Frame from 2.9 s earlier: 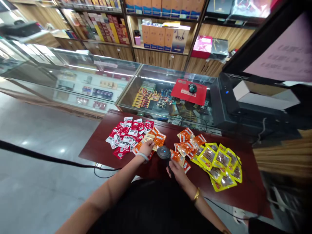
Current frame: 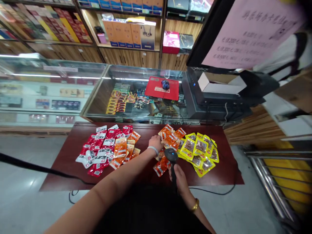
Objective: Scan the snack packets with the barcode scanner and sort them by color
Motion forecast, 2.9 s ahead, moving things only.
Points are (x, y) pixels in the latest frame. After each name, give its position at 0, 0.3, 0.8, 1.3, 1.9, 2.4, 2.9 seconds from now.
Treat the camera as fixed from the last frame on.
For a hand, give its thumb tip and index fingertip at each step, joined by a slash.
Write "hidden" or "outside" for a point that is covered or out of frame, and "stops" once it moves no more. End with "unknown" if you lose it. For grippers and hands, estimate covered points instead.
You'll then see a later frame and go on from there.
black barcode scanner: (171, 157) (173, 156) (154, 155) (154, 156) (171, 155) (161, 148) (149, 151)
orange snack packet: (164, 135) (165, 135) (148, 142) (119, 135) (123, 131) stops
orange snack packet: hidden hidden hidden hidden (168, 132) (152, 145) (126, 143)
left hand: (165, 143)/(161, 139) (163, 143)/(161, 140) (145, 145)/(143, 146) (130, 141)/(125, 137) (167, 138)/(165, 130) (152, 147)/(151, 147) (126, 148)/(123, 147)
right hand: (174, 165)/(172, 169) (176, 164)/(173, 169) (159, 163)/(158, 169) (159, 163)/(159, 170) (175, 162)/(172, 167) (166, 156)/(164, 161) (154, 158)/(154, 163)

